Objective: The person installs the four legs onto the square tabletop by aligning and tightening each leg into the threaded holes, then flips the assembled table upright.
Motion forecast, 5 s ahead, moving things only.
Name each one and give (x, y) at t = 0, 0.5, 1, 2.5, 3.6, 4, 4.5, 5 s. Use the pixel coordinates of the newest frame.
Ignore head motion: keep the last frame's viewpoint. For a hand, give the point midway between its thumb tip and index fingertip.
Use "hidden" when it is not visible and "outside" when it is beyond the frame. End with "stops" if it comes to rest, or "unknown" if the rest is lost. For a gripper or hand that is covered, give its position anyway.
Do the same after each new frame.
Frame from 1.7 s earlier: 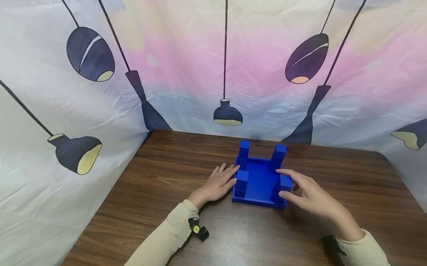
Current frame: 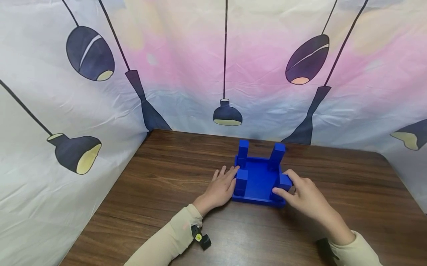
blue square four-legged toy table: (260, 178) (260, 178) (260, 178) (260, 178) (262, 187) (263, 197) (263, 198) (261, 201)
right hand: (271, 186) (270, 186) (270, 183) (275, 187) (281, 196) (284, 193) (288, 191) (286, 185)

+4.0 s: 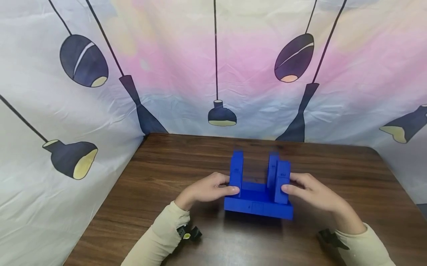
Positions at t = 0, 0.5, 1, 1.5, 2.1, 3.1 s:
left hand: (227, 193) (224, 188) (232, 184) (220, 175) (227, 200) (225, 209)
right hand: (278, 188) (282, 186) (280, 181) (286, 176) (280, 204) (274, 213)

